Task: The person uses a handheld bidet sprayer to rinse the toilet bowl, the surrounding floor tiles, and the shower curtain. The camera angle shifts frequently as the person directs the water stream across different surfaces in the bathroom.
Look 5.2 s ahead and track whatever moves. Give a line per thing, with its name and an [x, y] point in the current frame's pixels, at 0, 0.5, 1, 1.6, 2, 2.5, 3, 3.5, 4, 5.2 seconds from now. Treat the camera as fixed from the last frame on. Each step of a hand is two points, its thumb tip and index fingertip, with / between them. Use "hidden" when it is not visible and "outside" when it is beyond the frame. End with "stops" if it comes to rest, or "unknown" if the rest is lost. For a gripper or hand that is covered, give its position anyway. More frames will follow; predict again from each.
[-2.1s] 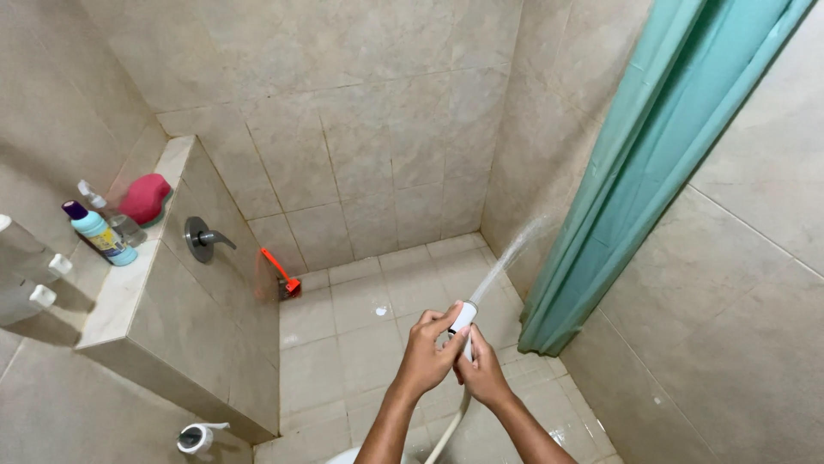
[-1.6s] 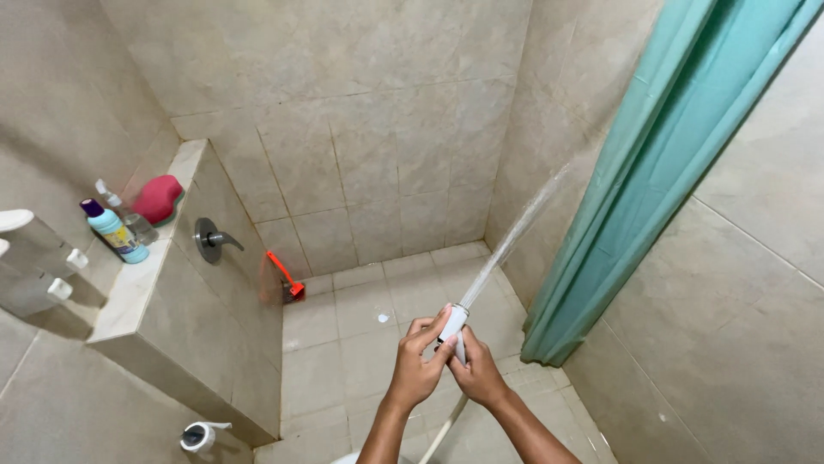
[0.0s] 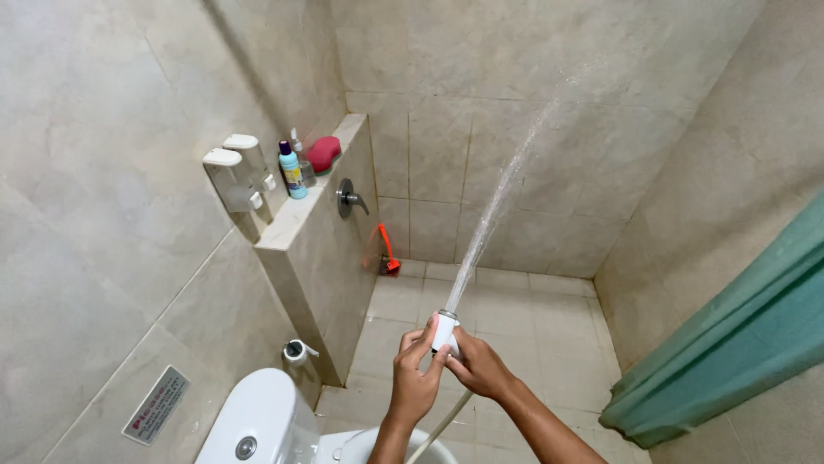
white handheld bidet sprayer: [445, 335] [422, 338] [457, 332] [519, 343] [546, 355] [555, 365] [572, 382] [591, 393] [595, 400] outside
left hand: [447, 348]/[436, 314] [424, 351]/[408, 319] [459, 345]/[446, 312] [521, 353]/[514, 321] [549, 365]/[541, 334] [559, 374]/[552, 345] [575, 391]/[569, 362] [599, 401]/[594, 372] [603, 407]/[599, 380] outside/[661, 449]
right hand: [442, 356]/[442, 333] [421, 362]/[416, 332] [452, 353]/[451, 331] [510, 362]/[512, 352] [538, 372]/[533, 363] [539, 386]/[539, 377] [548, 399]/[550, 391] [576, 417]/[587, 395] [579, 425]/[592, 404] outside

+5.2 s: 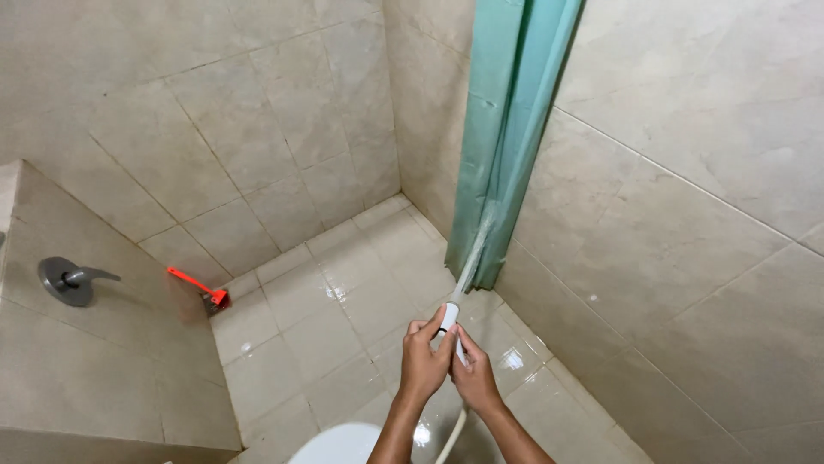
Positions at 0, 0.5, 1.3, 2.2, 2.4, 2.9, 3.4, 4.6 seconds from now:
white handheld bidet sprayer: [451, 322] [495, 342] [529, 360] [442, 356] [436, 356] [424, 356] [418, 343] [366, 288]
left hand: [454, 330]/[445, 306] [504, 352]/[494, 326] [540, 374]/[530, 345] [449, 371]/[436, 343] [444, 370]/[431, 343] [431, 368]/[418, 344] [422, 355]/[410, 330] [366, 298]/[350, 272]
right hand: [449, 349]/[453, 324] [490, 366]/[491, 341] [512, 388]/[522, 359] [440, 382]/[438, 356] [436, 384]/[434, 355] [424, 381]/[422, 353] [418, 369]/[419, 340] [372, 311]/[374, 281]

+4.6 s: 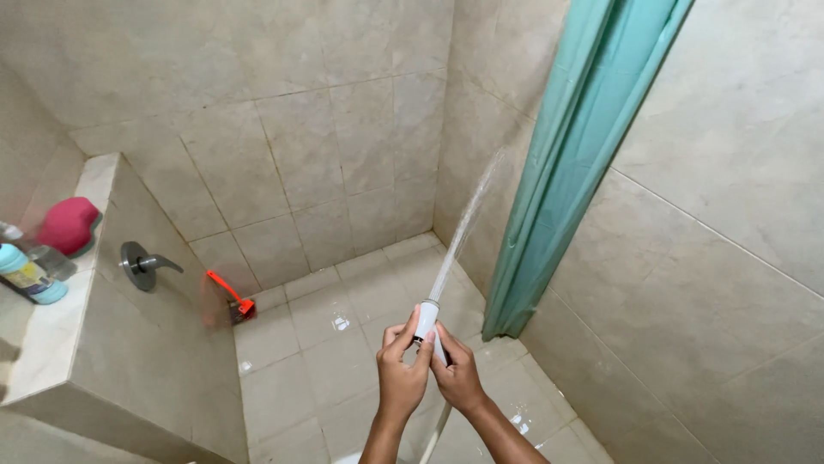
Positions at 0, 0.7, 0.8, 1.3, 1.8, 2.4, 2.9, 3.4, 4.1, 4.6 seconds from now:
white handheld bidet sprayer: [427, 325] [399, 342] [399, 342] [382, 339] [381, 332] [368, 335] [345, 334] [339, 329] [343, 324] [316, 336]
left hand: [430, 335]/[417, 307] [400, 343]/[389, 322] [400, 345]/[390, 323] [382, 346]/[373, 323] [381, 342]/[368, 317] [371, 344]/[356, 322] [348, 344]/[330, 320] [341, 338]/[324, 316] [345, 333]/[327, 312] [319, 346]/[298, 328]
right hand: [428, 349]/[432, 318] [389, 371]/[392, 354] [388, 372]/[389, 350] [379, 366]/[380, 342] [383, 358]/[389, 333] [373, 359]/[375, 337] [352, 358]/[349, 330] [349, 351]/[340, 323] [354, 347]/[345, 321] [328, 358]/[328, 333]

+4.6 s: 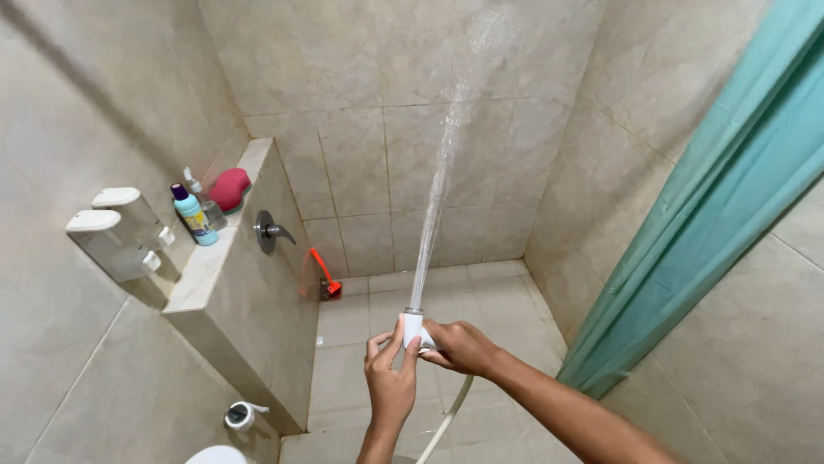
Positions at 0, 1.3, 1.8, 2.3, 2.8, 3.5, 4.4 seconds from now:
white handheld bidet sprayer: [415, 331] [323, 362] [291, 376] [288, 376] [297, 371] [327, 350] [387, 316]
left hand: [416, 341]/[401, 318] [327, 372]/[302, 353] [301, 384]/[267, 371] [299, 385]/[265, 372] [309, 382]/[276, 368] [338, 364]/[308, 344] [393, 331]/[373, 306]
right hand: [420, 355]/[424, 331] [336, 383]/[328, 353] [312, 394]/[301, 365] [307, 397]/[290, 368] [316, 392]/[301, 365] [343, 373]/[334, 345] [392, 341]/[387, 309]

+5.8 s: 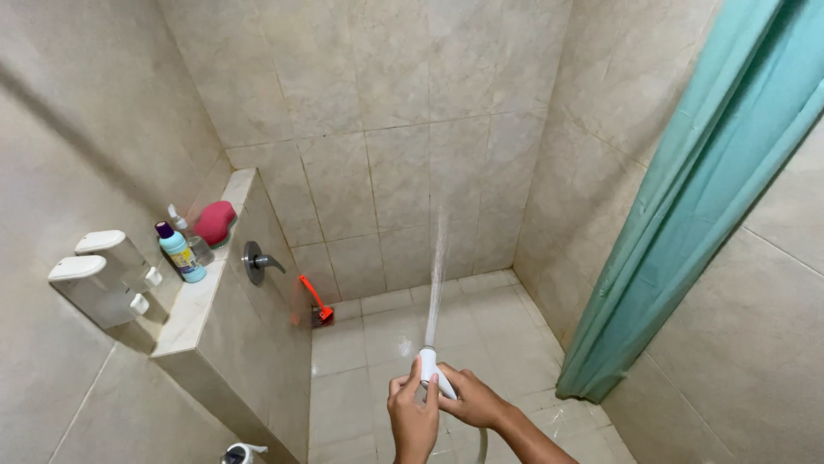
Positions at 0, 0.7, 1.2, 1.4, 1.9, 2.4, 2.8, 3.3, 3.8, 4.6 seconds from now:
white handheld bidet sprayer: [431, 370] [451, 382] [444, 385] [432, 386] [401, 397] [371, 403] [336, 405] [294, 392] [285, 382] [292, 402]
left hand: [434, 378]/[418, 355] [453, 386]/[440, 365] [445, 391]/[429, 369] [433, 396]/[417, 373] [406, 410]/[383, 386] [378, 418]/[351, 393] [347, 421]/[315, 399] [310, 408]/[275, 387] [302, 403]/[266, 380] [306, 420]/[274, 399]
right hand: [431, 397]/[428, 378] [457, 407]/[454, 376] [450, 408]/[447, 374] [439, 409]/[435, 376] [407, 416]/[400, 387] [381, 422]/[367, 390] [348, 423]/[333, 394] [310, 410]/[291, 381] [301, 402]/[282, 369] [304, 421]/[292, 391]

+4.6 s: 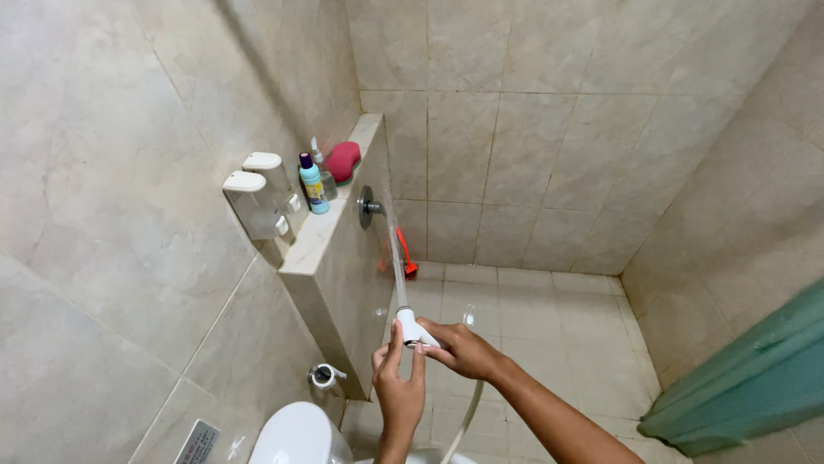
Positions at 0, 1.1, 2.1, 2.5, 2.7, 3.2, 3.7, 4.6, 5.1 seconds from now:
white handheld bidet sprayer: [412, 330] [403, 355] [436, 330] [440, 326] [440, 323] [449, 330] [457, 351] [446, 362] [400, 362]
left hand: [421, 349]/[396, 322] [412, 371]/[387, 348] [442, 342]/[420, 323] [446, 334]/[425, 316] [446, 332]/[425, 313] [455, 337]/[437, 320] [463, 359]/[445, 338] [455, 369]/[433, 350] [408, 371]/[383, 356]
right hand: [421, 349]/[413, 320] [413, 373]/[403, 346] [446, 350]/[433, 322] [449, 345]/[438, 318] [449, 342]/[438, 319] [455, 349]/[445, 328] [463, 371]/[453, 350] [453, 378]/[440, 359] [410, 378]/[397, 357]

